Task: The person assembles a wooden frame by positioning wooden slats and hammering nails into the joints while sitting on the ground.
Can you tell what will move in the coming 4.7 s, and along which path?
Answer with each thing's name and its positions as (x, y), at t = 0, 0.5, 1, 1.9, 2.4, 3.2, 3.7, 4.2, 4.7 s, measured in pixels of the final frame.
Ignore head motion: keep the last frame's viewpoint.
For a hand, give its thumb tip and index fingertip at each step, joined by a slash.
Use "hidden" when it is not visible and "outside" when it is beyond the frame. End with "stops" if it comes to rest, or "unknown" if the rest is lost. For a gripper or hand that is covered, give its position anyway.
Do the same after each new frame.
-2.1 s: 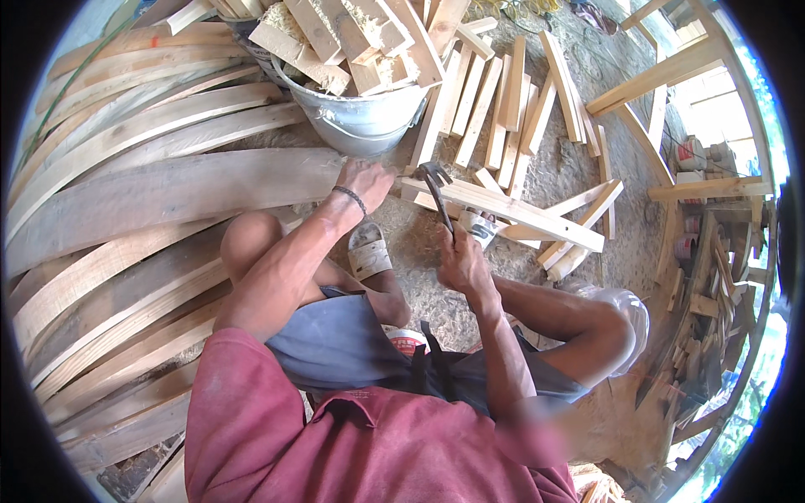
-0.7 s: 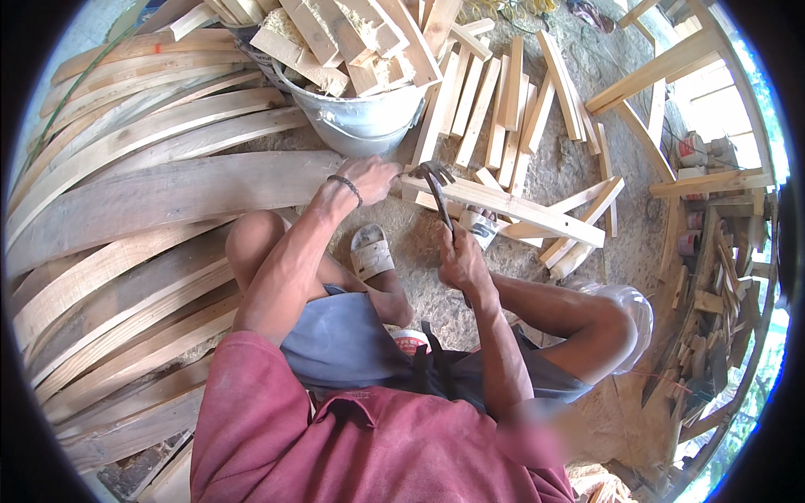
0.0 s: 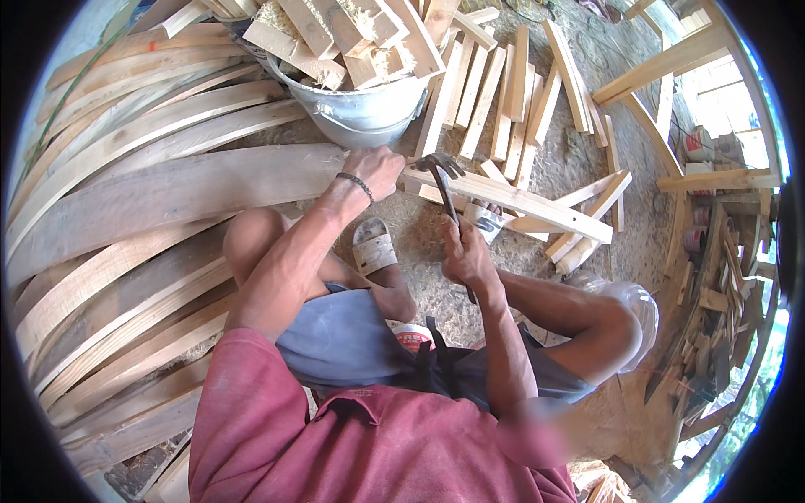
claw hammer: (452, 211) (452, 211) (452, 209) (451, 208) (503, 215) (464, 216) (455, 207) (444, 206) (448, 203)
right hand: (448, 221)/(451, 233) (450, 216)/(453, 237) (449, 215)/(451, 240) (448, 216)/(449, 235) (489, 224)/(482, 241) (451, 236)/(461, 243) (448, 221)/(459, 229) (448, 229)/(455, 230) (484, 221)/(479, 201)

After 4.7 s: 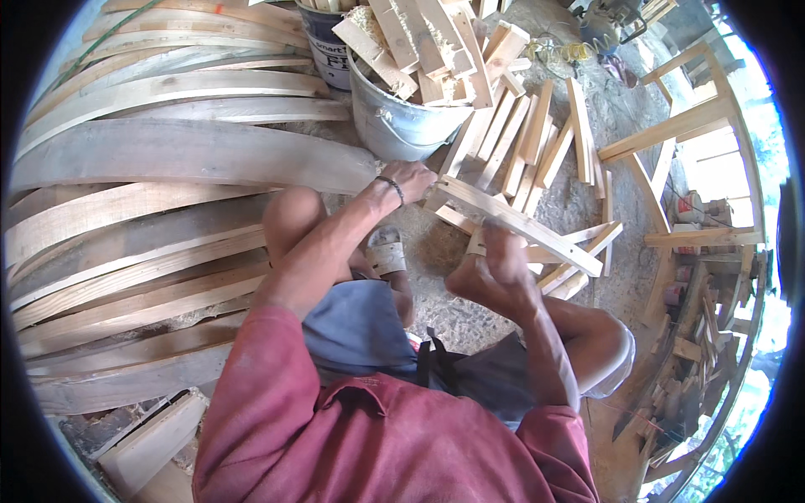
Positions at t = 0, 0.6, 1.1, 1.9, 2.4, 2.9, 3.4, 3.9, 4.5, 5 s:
claw hammer: (469, 218) (471, 218) (472, 220) (469, 219) (478, 212) (505, 185) (480, 214) (466, 198) (478, 217) (621, 170)
right hand: (500, 235)/(499, 217) (477, 263)/(470, 232) (474, 268)/(470, 233) (474, 267)/(469, 231) (476, 265)/(473, 227) (496, 202)/(488, 214) (476, 230)/(478, 218) (471, 231)/(472, 220) (467, 236)/(466, 229) (605, 196)/(561, 198)

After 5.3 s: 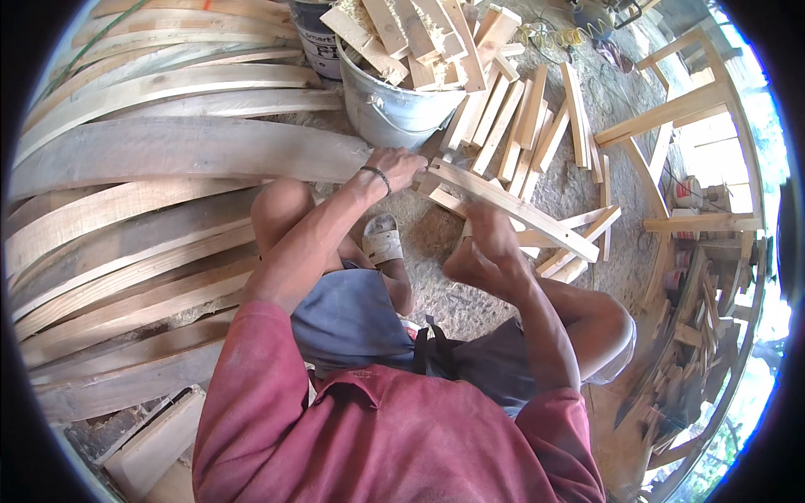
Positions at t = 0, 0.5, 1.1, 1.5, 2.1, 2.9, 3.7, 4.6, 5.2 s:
claw hammer: (591, 190) (550, 231) (638, 294) (631, 297) (626, 377) (622, 397) (538, 233) (457, 210) (457, 211)
left hand: (413, 170)/(418, 168) (431, 166)/(432, 165) (430, 188)/(433, 181) (426, 195)/(424, 188) (428, 179)/(426, 171) (420, 171)/(413, 170) stops
right hand: (482, 206)/(484, 200) (540, 244)/(533, 259) (639, 298)/(627, 296) (636, 298)/(627, 298) (621, 377)/(611, 372) (626, 392)/(620, 385) (520, 249)/(512, 251) (455, 231)/(457, 223) (452, 226)/(457, 227)

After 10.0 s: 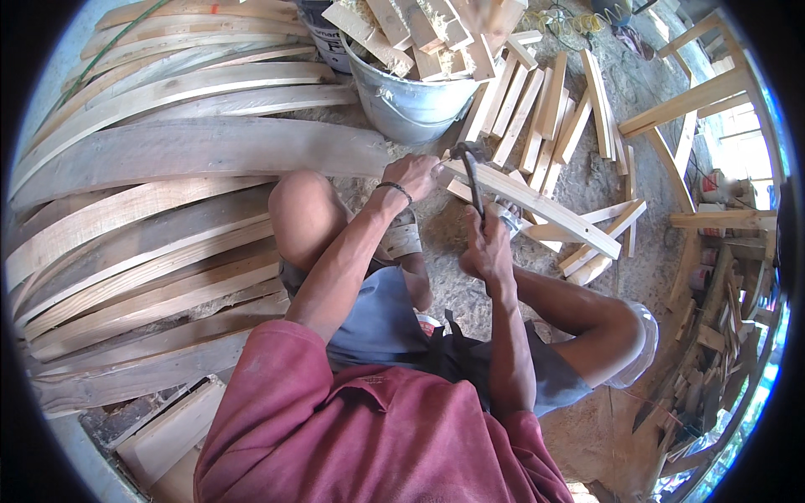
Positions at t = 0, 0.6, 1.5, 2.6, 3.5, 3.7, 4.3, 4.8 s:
claw hammer: (478, 204) (472, 204) (476, 209) (469, 208) (524, 179) (550, 196) (665, 247) (625, 260)
metal nail: (444, 161) (440, 163) (444, 162) hidden (440, 162) (443, 162) (463, 153) (468, 141)
left hand: (440, 167)/(434, 167) (437, 168)/(431, 170) (439, 169)/(433, 170) (432, 170)/(429, 172) (434, 171)/(429, 171) (437, 169)/(431, 172) (476, 162)/(471, 151) (463, 139)/(471, 139)
right hand: (474, 210)/(477, 220) (467, 219)/(476, 213) (472, 215)/(472, 222) (467, 223)/(470, 224) (513, 189)/(514, 204) (535, 202)/(529, 212) (658, 249)/(637, 251) (638, 248)/(626, 251)

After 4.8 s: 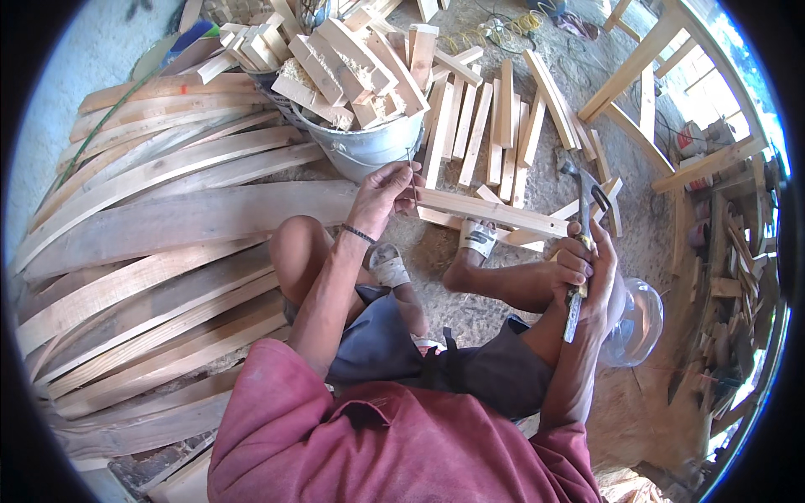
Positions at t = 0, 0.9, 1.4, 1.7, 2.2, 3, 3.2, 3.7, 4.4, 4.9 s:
claw hammer: (584, 239) (579, 246) (596, 251) (599, 250) (589, 249) (581, 243) (534, 237) (460, 222) (623, 155) (459, 196)
metal nail: (413, 172) (392, 188) hidden hidden hidden hidden (401, 197) (404, 196) (405, 194) (406, 187)
left hand: (406, 172)/(416, 170) (404, 193)/(397, 194) (393, 188)/(391, 187) (393, 199)/(393, 194) (392, 202)/(392, 198) (397, 203)/(397, 201) (396, 203)/(394, 205) (397, 203)/(396, 206) (393, 206)/(395, 203) (395, 200)/(393, 199)
right hand: (595, 224)/(581, 230) (593, 227)/(579, 232) (609, 232)/(595, 237) (612, 235)/(596, 237) (603, 235)/(589, 240) (572, 242)/(564, 248) (525, 244)/(518, 250) (454, 234)/(460, 239) (557, 180)/(526, 139) (453, 213)/(460, 222)

